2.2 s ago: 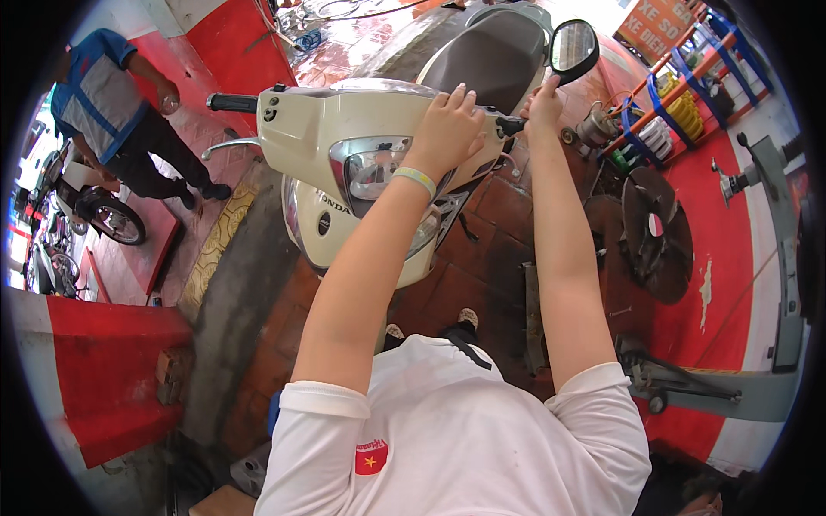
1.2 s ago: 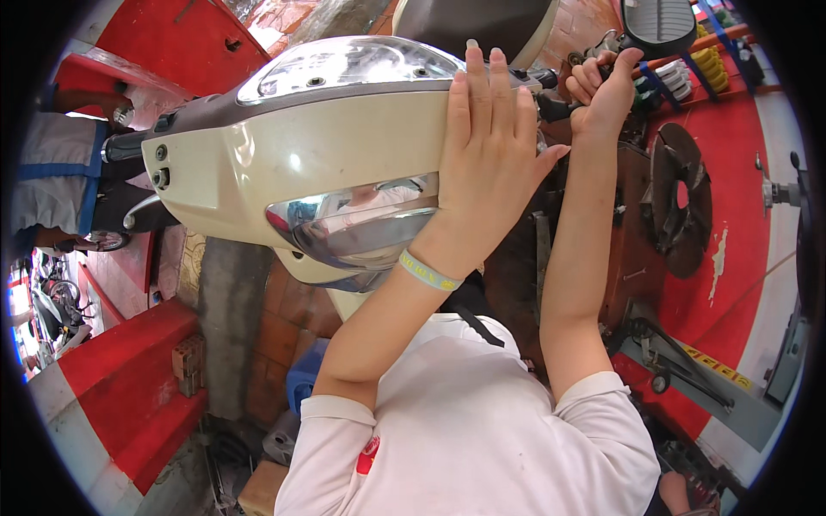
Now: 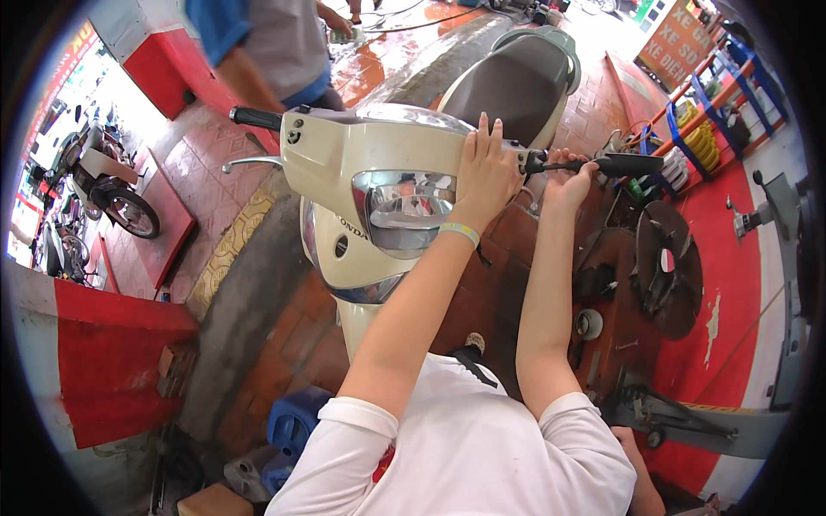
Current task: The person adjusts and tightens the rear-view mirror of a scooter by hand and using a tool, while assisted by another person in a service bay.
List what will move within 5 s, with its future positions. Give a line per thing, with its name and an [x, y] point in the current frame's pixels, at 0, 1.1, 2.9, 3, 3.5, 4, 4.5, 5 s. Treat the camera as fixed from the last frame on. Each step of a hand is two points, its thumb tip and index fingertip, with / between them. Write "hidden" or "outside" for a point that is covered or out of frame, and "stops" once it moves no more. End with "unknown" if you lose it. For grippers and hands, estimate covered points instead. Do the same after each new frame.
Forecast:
black rear-view mirror: [625, 165] [508, 240] [639, 351] [638, 350] [649, 321] [681, 306] [677, 305] [683, 300]
left hand: [514, 167]/[507, 152] [497, 166]/[497, 145] [506, 170]/[502, 156] [506, 170]/[502, 156] [504, 168]/[498, 154] [477, 157]/[466, 143] [453, 150]/[448, 139] [456, 152]/[450, 141]
right hand: [598, 164]/[581, 157] [488, 196]/[499, 181] [636, 327]/[625, 334] [632, 326]/[622, 332] [624, 309]/[621, 312] [657, 313]/[662, 321] [659, 310]/[660, 317] [652, 284]/[655, 287]

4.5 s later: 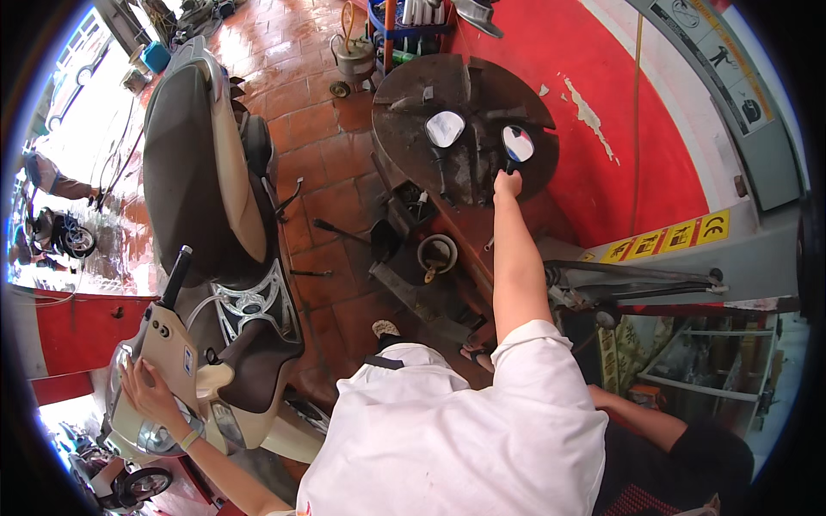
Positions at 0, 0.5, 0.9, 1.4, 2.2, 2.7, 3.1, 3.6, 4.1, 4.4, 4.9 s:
black rear-view mirror: [445, 129] [445, 129] [441, 129] [431, 135] hidden hidden hidden hidden hidden hidden outside
left hand: [142, 365]/[136, 360] [144, 365]/[137, 359] [146, 365]/[141, 361] [148, 365]/[140, 360] [162, 425]/[145, 424] [169, 420]/[149, 425] [171, 426]/[152, 430] unknown
right hand: [500, 170]/[511, 171] [455, 166]/[464, 163] [439, 169]/[451, 167] [429, 181]/[440, 181] [89, 424]/[91, 417] unknown

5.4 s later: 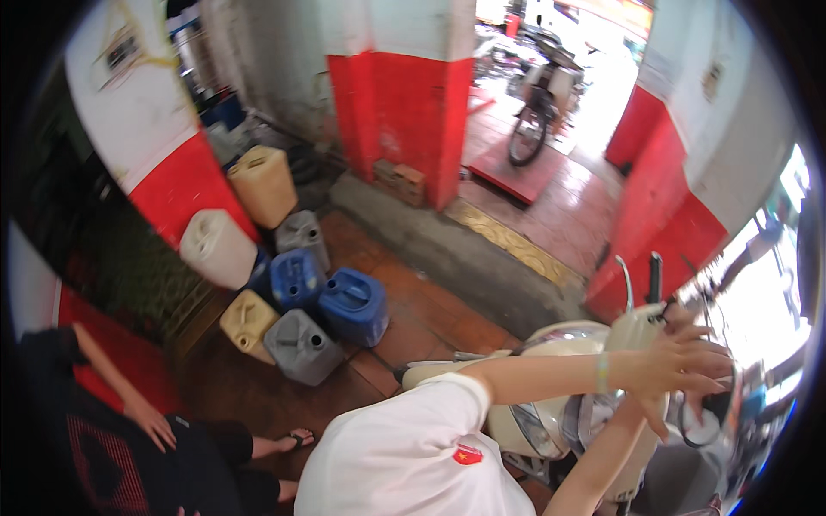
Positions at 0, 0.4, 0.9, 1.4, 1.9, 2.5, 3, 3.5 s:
black rear-view mirror: [703, 400] [758, 338] [709, 238] [687, 213] [658, 301] [746, 334] [705, 236] [648, 272]
left hand: [662, 451]/[719, 402] [754, 337]/[775, 316] [730, 249]/[740, 206] [701, 232]/[709, 208] [646, 362]/[673, 330] [761, 339]/[767, 329] [722, 212]/[730, 203] [651, 302]/[674, 263]
right hand: [668, 309]/[675, 307] [679, 284]/[679, 288] [681, 266]/[677, 274] [667, 265]/[666, 276] [650, 316]/[653, 303] [691, 315]/[687, 305] [671, 288]/[670, 282] [648, 311]/[653, 306]

